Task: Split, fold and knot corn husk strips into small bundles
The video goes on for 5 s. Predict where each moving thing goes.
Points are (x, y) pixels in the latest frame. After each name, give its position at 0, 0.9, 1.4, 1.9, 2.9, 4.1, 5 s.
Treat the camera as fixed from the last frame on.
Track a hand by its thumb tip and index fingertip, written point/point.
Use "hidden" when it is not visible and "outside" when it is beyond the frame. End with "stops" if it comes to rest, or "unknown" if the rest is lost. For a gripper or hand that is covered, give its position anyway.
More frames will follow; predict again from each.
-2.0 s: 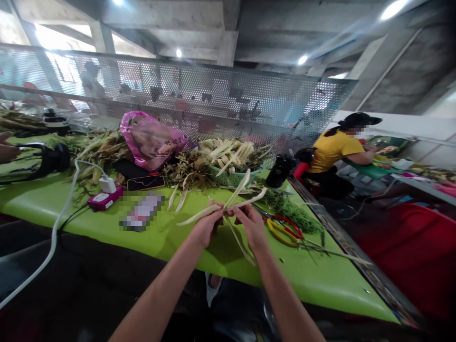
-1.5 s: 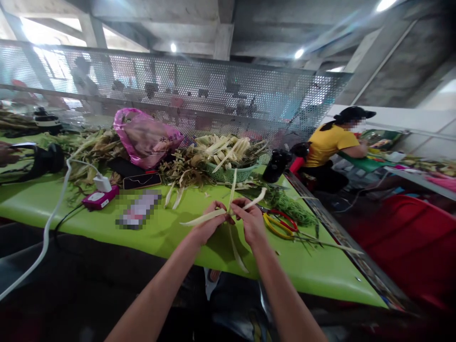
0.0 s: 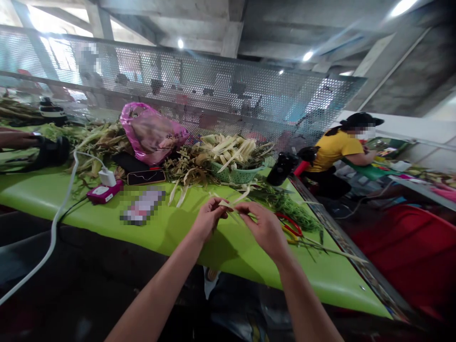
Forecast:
right hand: (240, 214)/(234, 208) (231, 223)/(225, 216) (234, 218)/(231, 216) (235, 206)/(237, 207) (237, 207)/(235, 205) (232, 210)/(234, 208) (242, 207)/(238, 198)

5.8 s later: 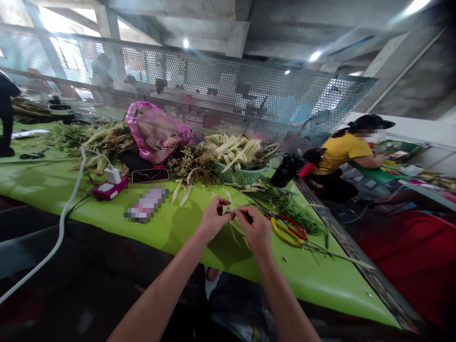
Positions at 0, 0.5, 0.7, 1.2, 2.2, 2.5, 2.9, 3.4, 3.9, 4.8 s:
pale corn husk strip bundle: (229, 211) (230, 211) (229, 212) (229, 214) (230, 211) (229, 214) (230, 216) (233, 211) (238, 205) (238, 208)
left hand: (235, 213)/(229, 204) (234, 217)/(233, 207) (236, 218)/(234, 208) (236, 219)/(234, 208) (239, 218)/(231, 205) (243, 220)/(234, 207) (246, 225)/(238, 211) (234, 214)/(234, 201) (238, 214)/(235, 194) (238, 212)/(243, 211)
right hand: (237, 211)/(236, 213) (235, 212)/(234, 213) (236, 211)/(234, 213) (236, 213)/(232, 213) (242, 213)/(240, 208) (240, 212)/(235, 211) (239, 216)/(233, 214) (244, 210)/(243, 204) (238, 207)/(235, 207) (240, 208)/(237, 206)

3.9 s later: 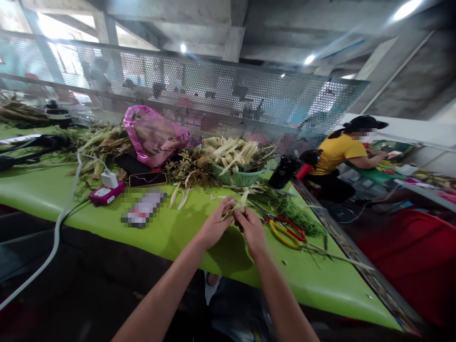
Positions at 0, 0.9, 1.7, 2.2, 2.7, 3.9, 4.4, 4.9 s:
pale corn husk strip bundle: (236, 208) (235, 211) (235, 212) (235, 213) (235, 213) (229, 212) (226, 207) (228, 210)
left hand: (236, 217)/(233, 197) (235, 215)/(241, 214) (232, 210)/(232, 217) (238, 213)/(241, 218) (241, 217)/(243, 220) (232, 216)/(235, 214) (229, 212)/(228, 207) (225, 214)/(227, 213)
right hand: (235, 210)/(232, 210) (237, 211)/(234, 209) (242, 209)/(238, 210) (246, 202)/(247, 209) (230, 202)/(233, 206) (239, 207)/(239, 203) (227, 213)/(226, 214) (231, 214)/(231, 218)

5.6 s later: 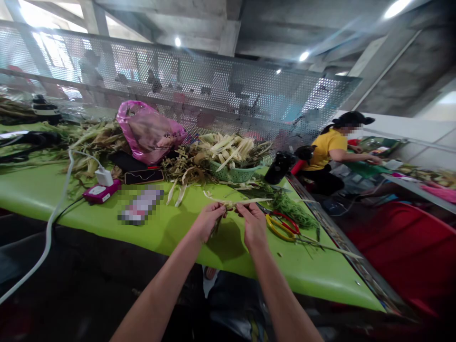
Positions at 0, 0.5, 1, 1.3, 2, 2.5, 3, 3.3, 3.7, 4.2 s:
pale corn husk strip bundle: (227, 206) (225, 205) (234, 212) (237, 214) (228, 209) (227, 204) (220, 208) (217, 208) (222, 205) (221, 205)
left hand: (229, 206)/(227, 212) (226, 203)/(225, 210) (236, 213)/(236, 216) (239, 216)/(238, 220) (235, 215)/(239, 215) (229, 204)/(230, 212) (218, 201)/(223, 205) (218, 198)/(220, 206) (228, 209)/(228, 209) (235, 213)/(232, 214)
right hand: (238, 204)/(237, 206) (240, 208)/(235, 220) (238, 206)/(237, 209) (243, 203)/(242, 207) (228, 206)/(227, 207) (235, 201)/(235, 199) (228, 208)/(227, 208) (226, 209)/(227, 212) (228, 207)/(227, 200) (222, 201)/(224, 202)

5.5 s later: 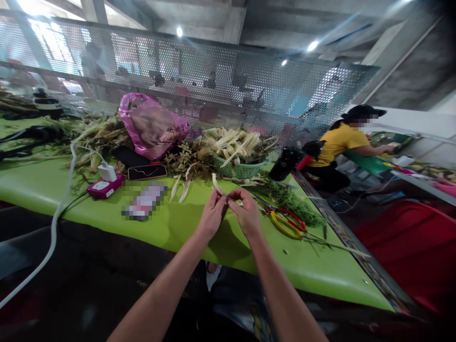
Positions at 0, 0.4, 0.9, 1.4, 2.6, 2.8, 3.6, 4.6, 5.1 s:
right hand: (230, 200)/(230, 197) (229, 202)/(229, 201) (237, 199)/(238, 199) (233, 201)/(232, 201) (233, 201)/(235, 204) (231, 201)/(234, 206) (231, 200)/(233, 198) (224, 207)/(224, 206) (223, 209)/(221, 208)

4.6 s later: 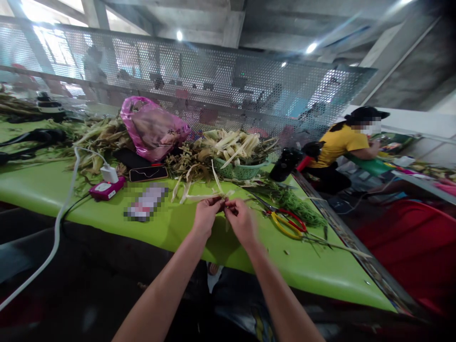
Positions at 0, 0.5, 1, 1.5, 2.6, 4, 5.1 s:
left hand: (228, 199)/(226, 197) (226, 199)/(224, 197) (223, 199)/(218, 195) (223, 198)/(218, 195) (231, 199)/(232, 200) (221, 198)/(217, 192) (229, 199)/(226, 202)
right hand: (225, 208)/(224, 206) (224, 210)/(221, 209) (223, 212)/(221, 211) (223, 215)/(221, 214) (231, 195)/(230, 195) (224, 205)/(224, 206) (231, 200)/(231, 202)

